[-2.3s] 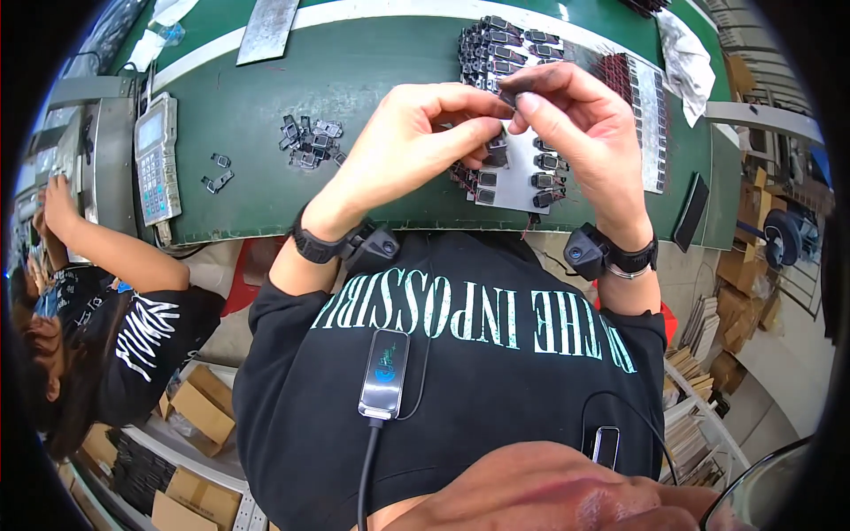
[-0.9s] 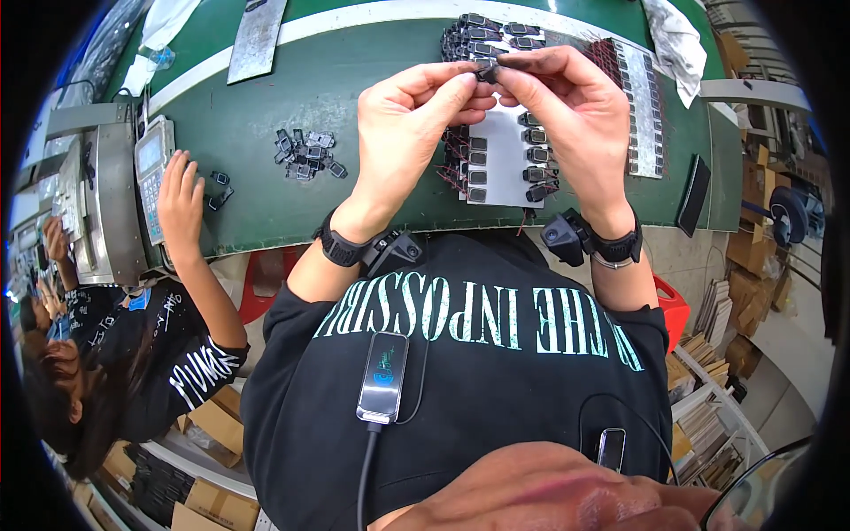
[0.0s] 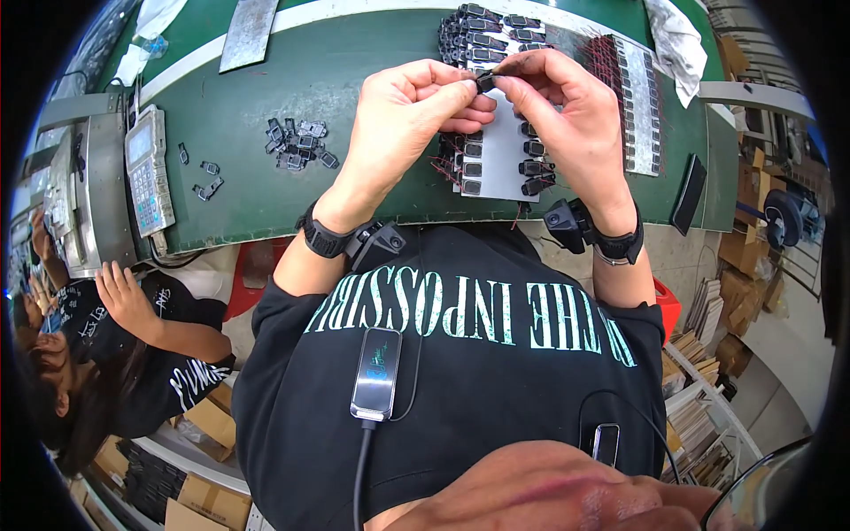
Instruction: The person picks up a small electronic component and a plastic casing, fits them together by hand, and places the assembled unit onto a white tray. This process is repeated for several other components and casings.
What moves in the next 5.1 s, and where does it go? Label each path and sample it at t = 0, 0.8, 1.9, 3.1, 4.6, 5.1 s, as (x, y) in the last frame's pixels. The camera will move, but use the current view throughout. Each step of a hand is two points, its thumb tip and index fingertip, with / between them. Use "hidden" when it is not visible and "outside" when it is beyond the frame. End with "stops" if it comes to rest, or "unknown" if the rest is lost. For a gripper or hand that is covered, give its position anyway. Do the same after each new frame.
black plastic casing: (483, 82) (490, 93) (500, 102) (492, 98) (489, 106) (493, 94)
small wired electronic component: (487, 84) (494, 94) (502, 103) (495, 98) (485, 103) (488, 92)
small wired electronic component: (474, 135) (474, 135) (474, 135) (474, 135) (474, 135) (490, 126)
right hand: (509, 84)/(507, 71) (520, 96)/(517, 80) (517, 104)/(512, 84) (514, 106)/(503, 83) (503, 150)/(497, 133) (491, 144)/(494, 128)

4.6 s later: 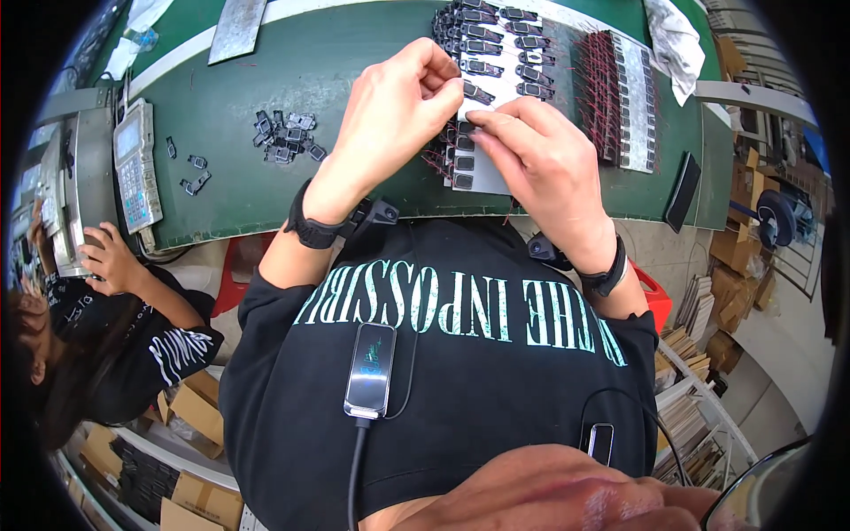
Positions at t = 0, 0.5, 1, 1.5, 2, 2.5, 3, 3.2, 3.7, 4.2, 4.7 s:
black plastic casing: hidden hidden hidden hidden (382, 96) (485, 75) (488, 82) (486, 83) (480, 88) (439, 78) (466, 95)
small wired electronic component: (467, 127) (476, 116) (485, 103) (531, 92) (513, 109) (487, 78) (490, 83) (488, 84) (483, 89) (437, 78) (461, 94)
small wired electronic component: (465, 143) (465, 143) (465, 143) (465, 143) (465, 143) (465, 143) (465, 143) (465, 143) (465, 143) (465, 143) (482, 126)
left hand: (455, 85)/(448, 75) (446, 74)/(430, 66) (276, 160)/(278, 168) (308, 171)/(318, 152) (368, 99)/(373, 80) (463, 79)/(474, 60) (465, 85)/(475, 66) (468, 92)/(474, 72) (469, 92)/(466, 77) (430, 86)/(428, 75) (449, 95)/(441, 86)
right hand: (489, 136)/(482, 119) (477, 131)/(480, 115) (500, 112)/(483, 80) (549, 101)/(533, 75) (537, 110)/(527, 90) (506, 86)/(502, 69) (505, 87)/(502, 72) (502, 88)/(502, 77) (497, 95)/(499, 77) (506, 114)/(508, 93) (467, 149)/(468, 128)

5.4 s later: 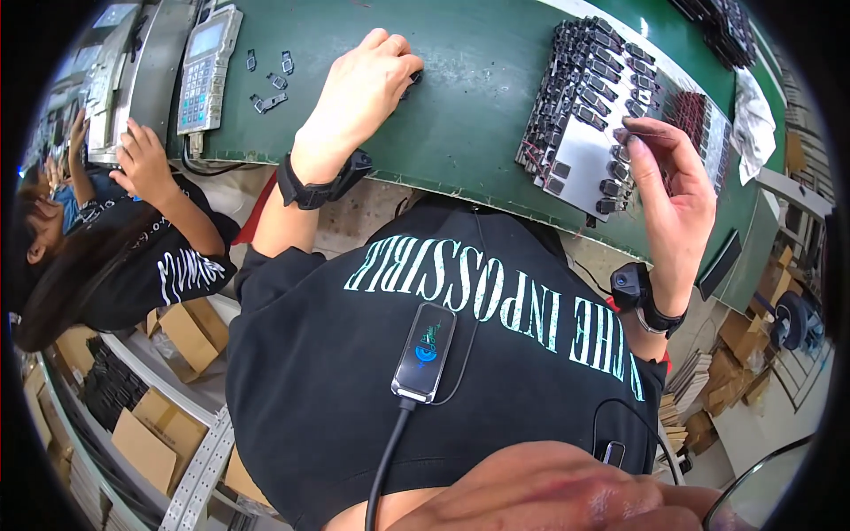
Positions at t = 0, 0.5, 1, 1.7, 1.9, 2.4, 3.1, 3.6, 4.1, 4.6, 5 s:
black plastic casing: hidden (438, 52) (588, 80) (582, 91) (585, 95) (583, 98) (553, 129) (580, 131) stops
small wired electronic component: (624, 133) (623, 138) (602, 86) (591, 95) (592, 98) (589, 101) (551, 126) (578, 128) (570, 128) stops
black plastic casing: hidden hidden hidden (465, 54) (465, 54) (465, 54) (465, 54) (465, 54) (503, 47) (549, 42) (622, 107)
small wired electronic component: (562, 170) (562, 170) (562, 170) (562, 170) (562, 170) (562, 170) (562, 170) (581, 157) (600, 143) (670, 103) (620, 107)
left hand: (405, 74)/(418, 66) (435, 42)/(444, 30) (583, 69)/(589, 67) (583, 84)/(590, 83) (584, 90)/(591, 86) (590, 102)/(592, 89) (553, 116)/(547, 106) (561, 116)/(556, 103) (458, 49)/(457, 40) (525, 34)/(534, 15) (599, 92)/(612, 77)
right hand: (634, 145)/(631, 127) (641, 151)/(644, 133) (619, 107)/(627, 98) (609, 110)/(617, 106) (612, 113)/(619, 115) (607, 116)/(615, 106) (609, 164)/(617, 148) (571, 177)/(578, 162) (604, 158)/(604, 133) (668, 125)/(676, 105) (638, 120)/(635, 110)

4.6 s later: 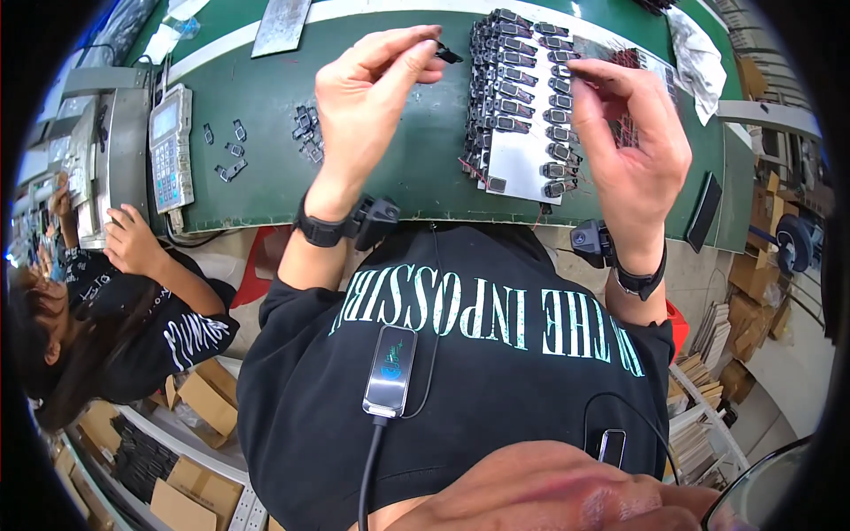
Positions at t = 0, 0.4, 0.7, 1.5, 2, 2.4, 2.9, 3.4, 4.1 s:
black plastic casing: (448, 54) (530, 91) (521, 97) (519, 102) (504, 90) (499, 79) (504, 92) (506, 98) (497, 93)
small wired electronic component: (574, 69) (535, 95) (526, 100) (523, 105) (507, 90) (501, 80) (505, 93) (508, 98) (498, 95)
left hand: (425, 54)/(431, 32) (506, 85)/(519, 66) (504, 93)/(522, 75) (503, 100)/(525, 81) (489, 90)/(511, 73) (483, 81)/(506, 64) (494, 94)/(512, 77) (496, 99)/(513, 80) (491, 96)/(500, 69)
right hand: (579, 92)/(581, 69) (552, 98)/(548, 90) (543, 101)/(542, 97) (534, 105)/(539, 108) (523, 92)/(529, 95) (518, 85)/(527, 88) (520, 99)/(528, 98) (524, 103)/(531, 103) (513, 100)/(520, 97)

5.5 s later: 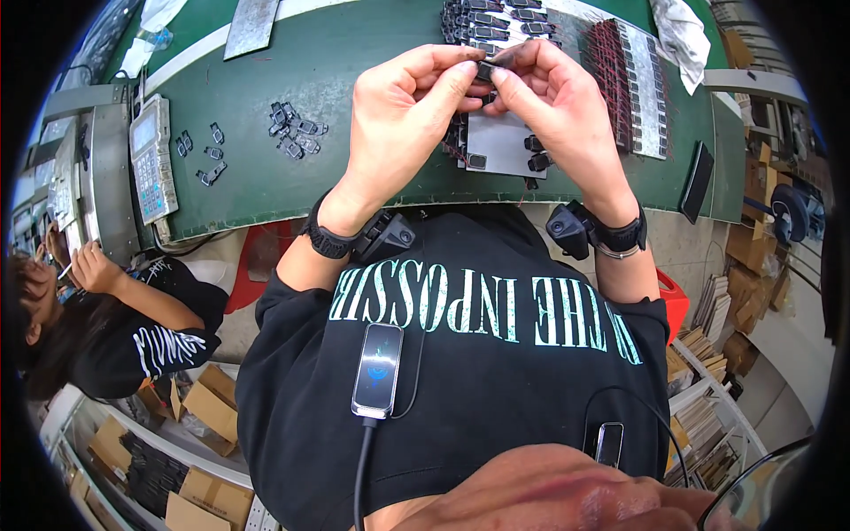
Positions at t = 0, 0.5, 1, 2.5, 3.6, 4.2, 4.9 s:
black plastic casing: (485, 70) (485, 72) (471, 94) (479, 118) stops
small wired electronic component: (487, 72) (488, 74) (466, 95) (473, 116) stops
small wired electronic component: (477, 161) (477, 161) (477, 161) (481, 145) (496, 54) (494, 60) (497, 62)
left hand: (467, 66)/(478, 52) (459, 63)/(480, 55) (445, 95)/(444, 86) (300, 128)/(309, 113) (472, 59)/(481, 46) (476, 62)/(483, 54) (479, 64)/(489, 61)
right hand: (495, 75)/(489, 67) (508, 76)/(502, 74) (506, 112)/(504, 83) (499, 157)/(489, 132) (518, 61)/(519, 50) stops

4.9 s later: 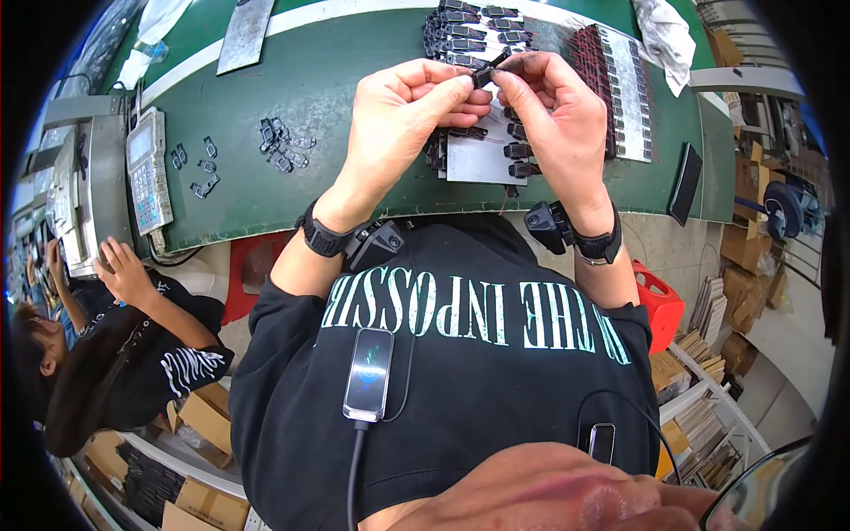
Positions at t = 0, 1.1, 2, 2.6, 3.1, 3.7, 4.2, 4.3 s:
black plastic casing: (489, 69) (486, 89) (497, 89) (489, 87) (480, 84) (464, 118) (442, 129) (441, 126)
small wired electronic component: (482, 77) (487, 92) (499, 94) (491, 91) (481, 85) (460, 120) (437, 128) (436, 126)
left hand: (464, 80)/(474, 76) (474, 91)/(476, 86) (481, 83)/(492, 80) (475, 81)/(487, 80) (471, 83)/(470, 79) (445, 122)/(440, 111) (424, 135)/(415, 126) (423, 135)/(415, 125)
right hand: (500, 81)/(503, 69) (508, 101)/(499, 68) (523, 104)/(514, 81) (519, 102)/(503, 79) (501, 96)/(491, 68) (529, 115)/(522, 96) (514, 159)/(506, 142) (510, 157)/(503, 139)

